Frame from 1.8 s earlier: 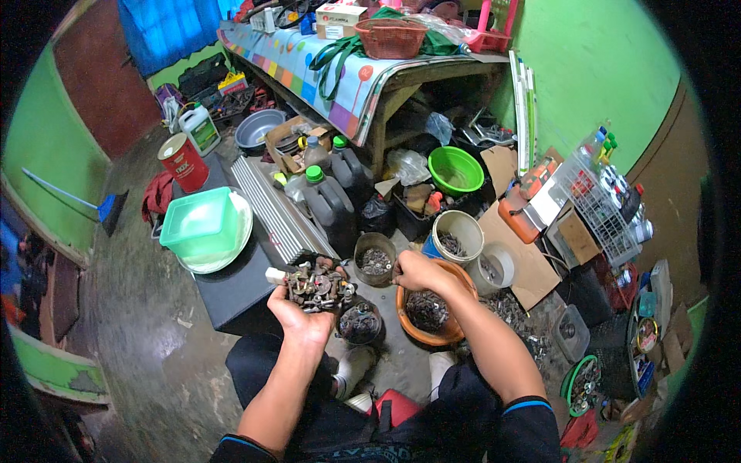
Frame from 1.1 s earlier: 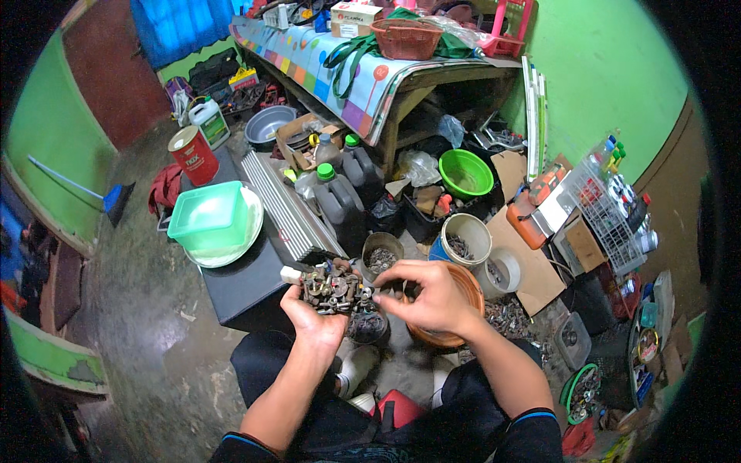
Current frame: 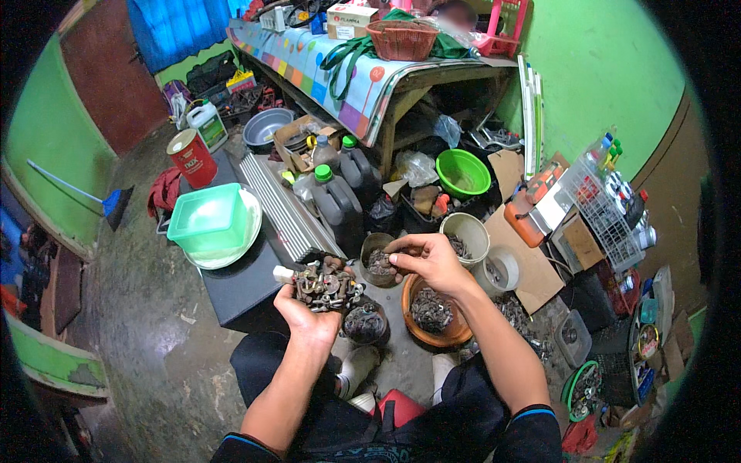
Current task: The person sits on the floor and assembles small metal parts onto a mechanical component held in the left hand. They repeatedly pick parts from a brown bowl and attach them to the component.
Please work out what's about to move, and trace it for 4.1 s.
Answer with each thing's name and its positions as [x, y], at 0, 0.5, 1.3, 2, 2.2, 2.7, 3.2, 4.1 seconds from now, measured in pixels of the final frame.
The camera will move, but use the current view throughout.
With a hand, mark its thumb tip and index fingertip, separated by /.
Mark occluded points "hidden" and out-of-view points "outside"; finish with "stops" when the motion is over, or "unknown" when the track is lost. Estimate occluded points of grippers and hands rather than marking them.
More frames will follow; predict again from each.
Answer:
handful of small metal parts: [326, 286] [327, 286] [326, 286] [322, 283] [321, 283] [330, 287] [343, 292] [336, 289]
left hand: [296, 275]/[317, 256] [296, 277]/[315, 255] [300, 277]/[321, 256] [292, 274]/[313, 254] [291, 275]/[313, 255] [300, 276]/[321, 257] [315, 284]/[340, 265] [305, 279]/[327, 261]
right hand: [393, 258]/[385, 254] [404, 240]/[403, 231] [364, 309]/[367, 288] [408, 292]/[407, 286] [402, 262]/[403, 253] [393, 262]/[393, 248] [376, 306]/[368, 286] [409, 263]/[410, 251]

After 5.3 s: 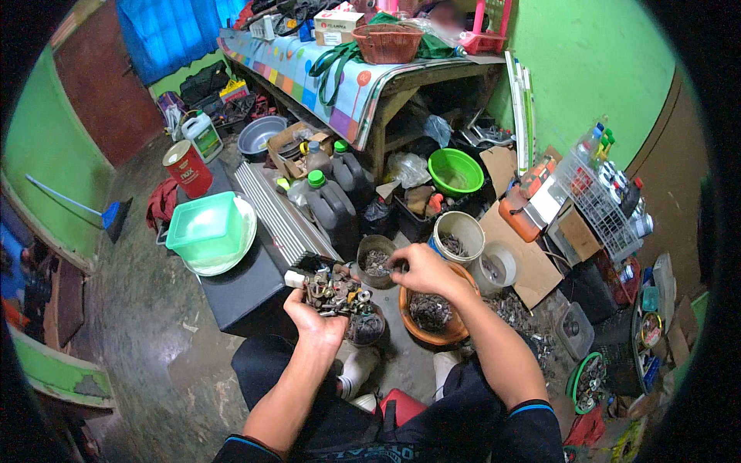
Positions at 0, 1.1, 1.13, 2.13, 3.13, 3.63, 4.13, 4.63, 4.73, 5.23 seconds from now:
right hand: [395, 276]/[396, 266] [364, 298]/[356, 279] [365, 295]/[357, 278] [397, 248]/[396, 238] [408, 290]/[413, 284] [392, 256]/[394, 244] [360, 319]/[353, 297] [363, 315]/[355, 301] stops

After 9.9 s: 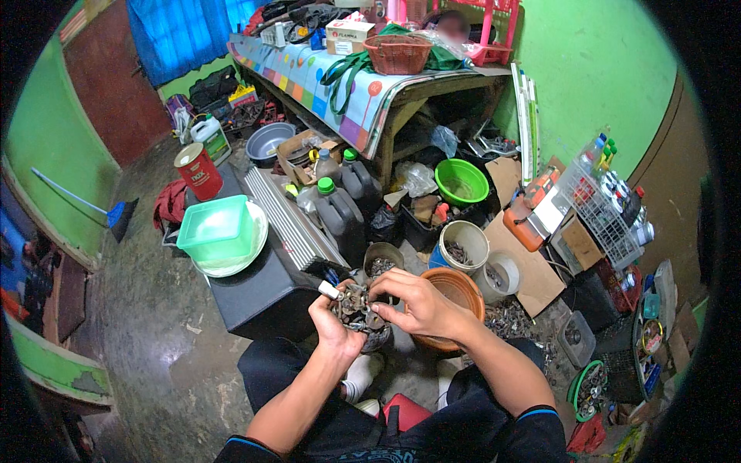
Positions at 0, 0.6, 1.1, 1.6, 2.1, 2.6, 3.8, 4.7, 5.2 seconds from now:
handful of small metal parts: [355, 308] [358, 306] [340, 294] [350, 302] [353, 305] [354, 302] [353, 308] [346, 300] [355, 306]
left hand: [332, 289]/[349, 280] [332, 290]/[348, 282] [313, 285]/[328, 276] [322, 289]/[340, 278] [326, 288]/[345, 276] [328, 289]/[346, 278] [331, 291]/[350, 280] [316, 287]/[331, 281] [328, 291]/[347, 279]
right hand: [379, 310]/[375, 297] [402, 264]/[389, 262] [405, 278]/[406, 271] [381, 295]/[380, 279] [386, 313]/[373, 298] [397, 284]/[395, 273] [371, 317]/[365, 293] [408, 275]/[408, 262] [376, 311]/[375, 282]

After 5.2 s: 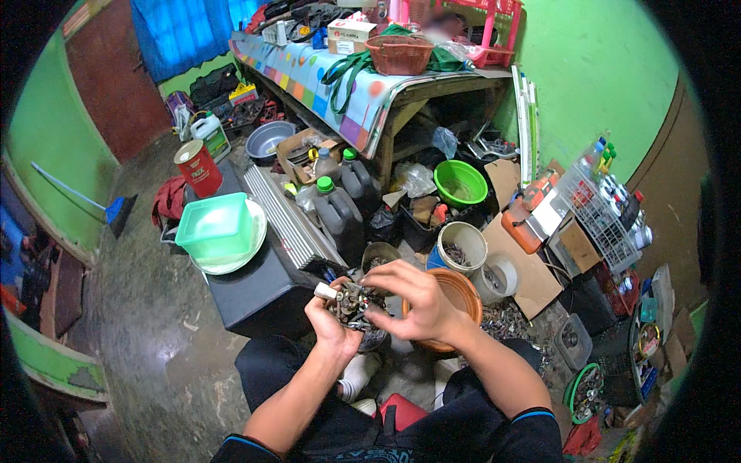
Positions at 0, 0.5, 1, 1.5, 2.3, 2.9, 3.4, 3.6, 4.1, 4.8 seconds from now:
handful of small metal parts: [353, 304] [360, 308] [368, 312] [347, 301] [362, 310] [348, 303] [363, 311] [362, 312] [360, 311] [340, 296]
left hand: [326, 289]/[345, 277] [333, 290]/[350, 279] [342, 292]/[362, 285] [320, 288]/[336, 280] [336, 291]/[355, 282] [322, 287]/[339, 280] [334, 291]/[352, 283] [335, 289]/[353, 284] [335, 290]/[353, 284] [313, 284]/[328, 277]
right hand: [374, 310]/[374, 280] [383, 306]/[374, 284] [404, 261]/[402, 252] [408, 267]/[408, 258] [384, 293]/[382, 281] [410, 275]/[414, 263] [382, 293]/[382, 275] [379, 313]/[372, 295] [378, 314]/[374, 301] [416, 292]/[417, 284]

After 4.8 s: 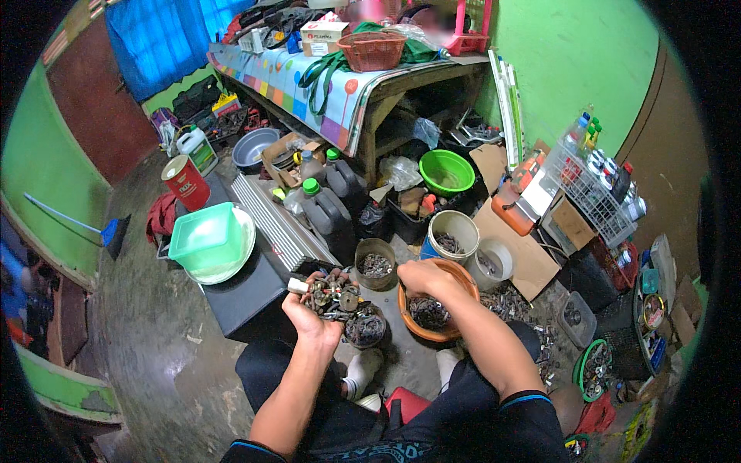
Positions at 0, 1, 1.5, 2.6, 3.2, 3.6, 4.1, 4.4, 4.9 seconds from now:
handful of small metal parts: [331, 295] [347, 306] [355, 310] [326, 298] [347, 306] [345, 308] [349, 308] [351, 308] [333, 298]
left hand: [304, 285]/[318, 278] [324, 288]/[340, 279] [324, 288]/[342, 279] [298, 284]/[311, 276] [319, 288]/[334, 280] [318, 288]/[335, 281] [321, 289]/[333, 284] [325, 287]/[338, 283] [304, 284]/[318, 276]
right hand: [410, 285]/[410, 277] [361, 306]/[358, 293] [373, 268]/[369, 264] [389, 251]/[390, 245] [358, 310]/[354, 284] [354, 312]/[350, 292] [360, 294]/[358, 281] [361, 290]/[359, 274] [409, 297]/[409, 292]

